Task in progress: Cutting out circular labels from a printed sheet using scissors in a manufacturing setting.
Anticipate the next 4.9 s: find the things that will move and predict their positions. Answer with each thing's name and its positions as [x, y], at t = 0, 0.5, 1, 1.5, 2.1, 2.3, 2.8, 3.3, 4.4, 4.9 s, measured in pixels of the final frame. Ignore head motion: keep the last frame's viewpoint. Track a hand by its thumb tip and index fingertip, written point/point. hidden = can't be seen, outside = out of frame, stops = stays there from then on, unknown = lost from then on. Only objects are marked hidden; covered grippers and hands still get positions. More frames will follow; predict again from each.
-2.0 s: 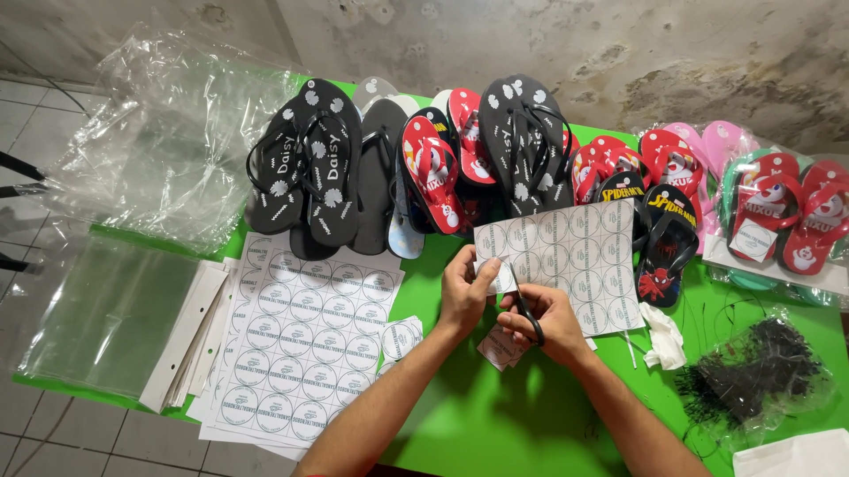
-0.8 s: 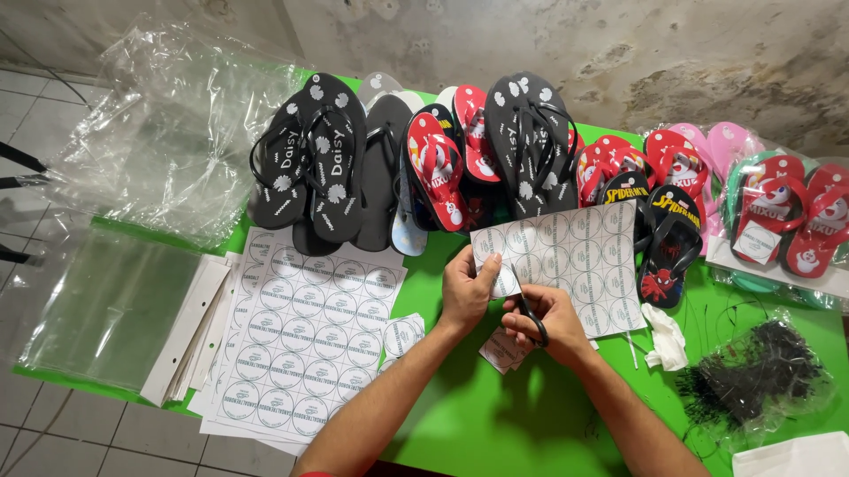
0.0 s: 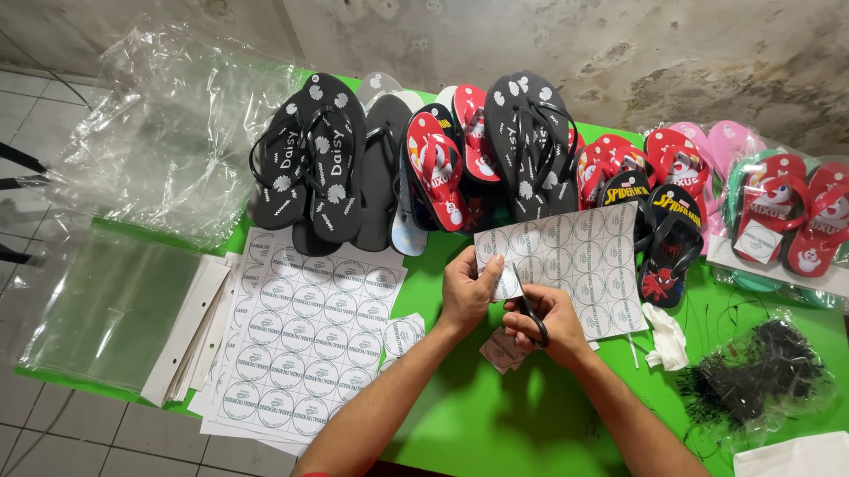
black-handled scissors: [527, 307] [527, 308] [527, 309] [527, 311] [537, 303] [550, 296] [548, 291] [533, 295] [524, 308] [520, 306]
printed sheet of round labels: [566, 273] [568, 273] [567, 275] [568, 276] [567, 280] [568, 284] [569, 285] stops
small cut label piece: [504, 281] [504, 281] [504, 283] [504, 283] [501, 283] [503, 285] [493, 275] [490, 275] [491, 264] [490, 267]
left hand: [500, 258]/[497, 271] [500, 258]/[497, 270] [501, 258]/[498, 271] [500, 258]/[497, 271] [497, 259]/[493, 273] [498, 264]/[491, 274] [499, 267]/[492, 265] [491, 264]/[486, 258] [494, 267]/[489, 244] [493, 276]/[491, 244]
right hand: [503, 320]/[505, 311] [502, 318]/[505, 309] [501, 317]/[503, 306] [501, 319]/[505, 309] [506, 319]/[517, 304] [521, 301]/[530, 288] [517, 293]/[527, 279] [501, 299]/[511, 278] [502, 320]/[504, 314] [499, 319]/[501, 312]

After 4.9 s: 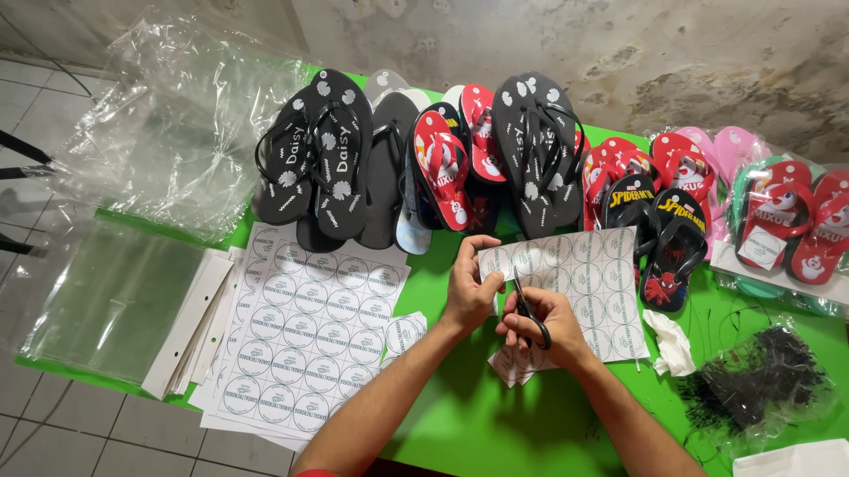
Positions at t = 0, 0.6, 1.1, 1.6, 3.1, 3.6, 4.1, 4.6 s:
printed sheet of round labels: [570, 291] [570, 290] [569, 291] [572, 291] [568, 297] [569, 298] [571, 309] [571, 309]
left hand: [498, 276]/[496, 244] [496, 277]/[495, 247] [498, 275]/[497, 252] [503, 263]/[502, 282] [503, 266]/[498, 286] stops

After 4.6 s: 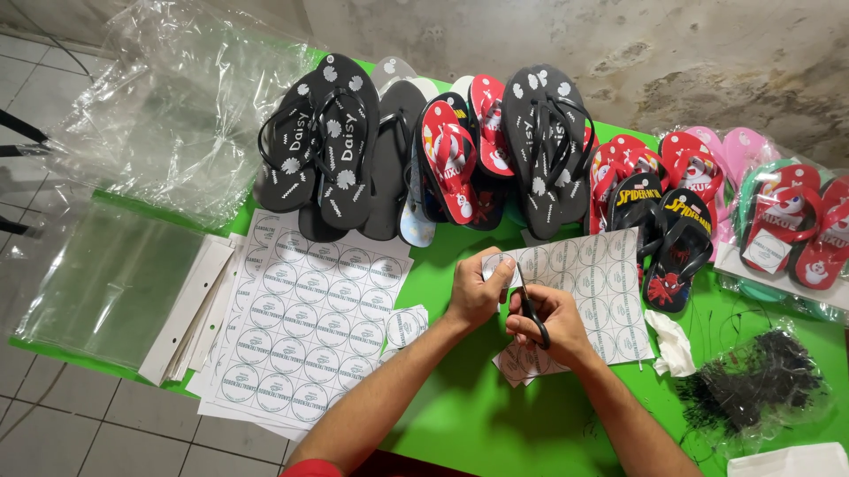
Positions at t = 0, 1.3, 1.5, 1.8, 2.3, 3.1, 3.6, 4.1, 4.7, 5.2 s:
black-handled scissors: [527, 305] [530, 306] [530, 306] [531, 306] [532, 306] [534, 307] [532, 303] [561, 285] stops
printed sheet of round labels: [580, 299] [580, 299] [580, 299] [580, 299] [580, 299] [580, 299] [580, 299] [580, 299] [580, 299] [593, 321]
small cut label piece: [501, 270] [506, 279] [505, 279] [506, 279] [506, 279] [509, 285] [512, 286] [496, 281] [496, 292] [496, 302]
left hand: [511, 261]/[507, 286] [515, 268]/[509, 291] [515, 267]/[509, 291] [516, 268]/[510, 290] [517, 270]/[506, 294] [520, 271]/[506, 296] [520, 268]/[512, 285] [498, 265]/[493, 243] [489, 279]/[505, 250] [522, 297]/[525, 250]
right hand: [504, 321]/[509, 312] [506, 320]/[513, 311] [505, 320]/[512, 311] [507, 319]/[513, 310] [506, 320]/[513, 310] [507, 320]/[513, 310] [507, 319]/[516, 308] [535, 286]/[543, 284] [543, 282]/[548, 279] [529, 290]/[542, 279]

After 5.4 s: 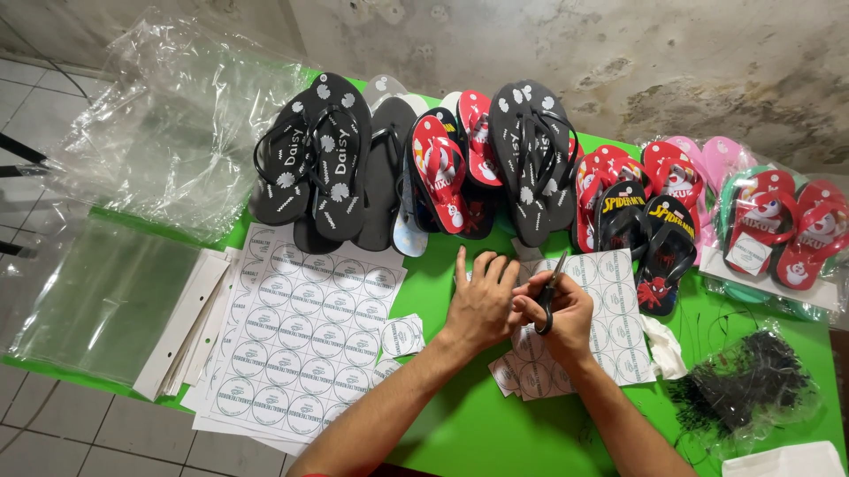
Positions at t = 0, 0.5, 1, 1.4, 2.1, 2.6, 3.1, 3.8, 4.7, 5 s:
black-handled scissors: [548, 293] [568, 298] [578, 305] [534, 315] [520, 310] [521, 304] [517, 311] [522, 306] stops
printed sheet of round labels: [580, 322] [579, 329] [585, 253] [561, 201] [515, 183] [505, 184] [508, 190] [511, 196] stops
left hand: [514, 307]/[515, 262] [516, 289]/[521, 284] [493, 281]/[499, 271] [486, 256]/[485, 249] [482, 253]/[474, 242] [479, 256]/[471, 247] [491, 262]/[473, 247] [507, 268]/[492, 254] stops
right hand: [513, 298]/[529, 282] [529, 299]/[561, 288] [545, 295]/[575, 286] [501, 330]/[512, 312] [494, 323]/[500, 293] [493, 316]/[503, 289] [492, 330]/[496, 303] [496, 322]/[503, 297] stops

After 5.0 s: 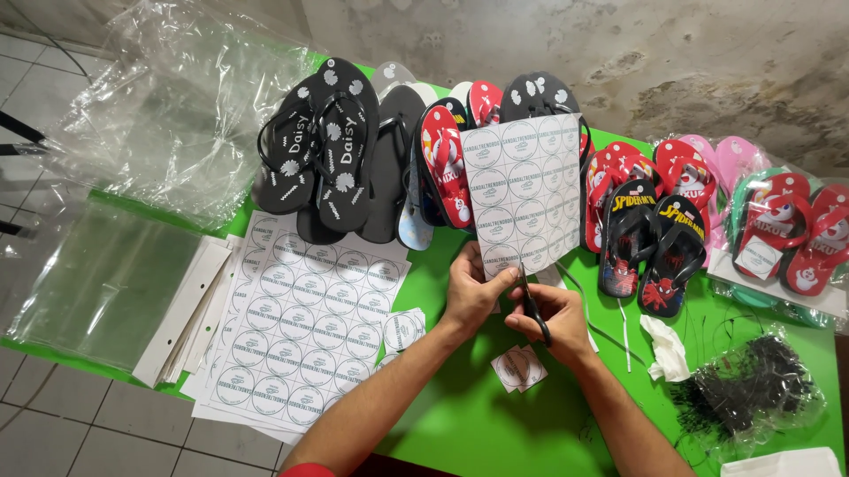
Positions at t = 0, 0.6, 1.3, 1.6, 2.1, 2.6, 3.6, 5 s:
left hand: [517, 271]/[499, 254] [517, 270]/[501, 252] [520, 268]/[507, 256] [518, 270]/[505, 260] stops

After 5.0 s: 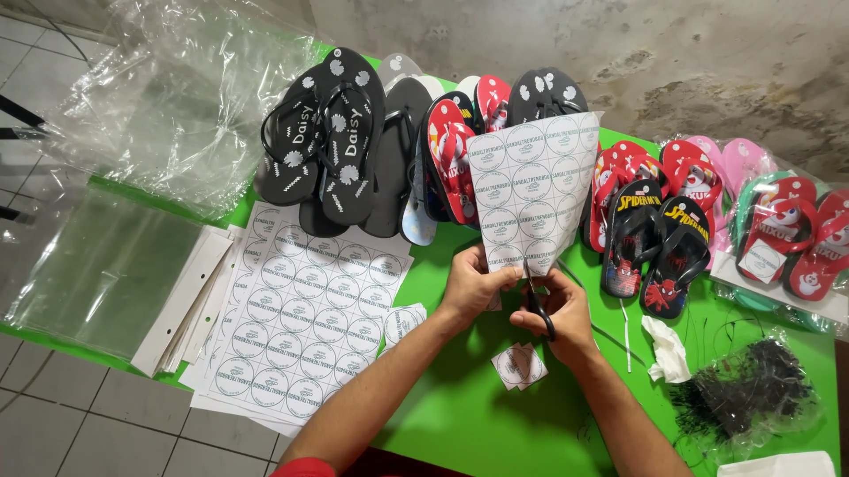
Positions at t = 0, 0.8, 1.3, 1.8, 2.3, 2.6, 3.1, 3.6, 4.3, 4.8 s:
left hand: [522, 270]/[510, 264] [521, 266]/[509, 261] [517, 261]/[504, 246] [518, 261]/[505, 248] [521, 263]/[507, 251] stops

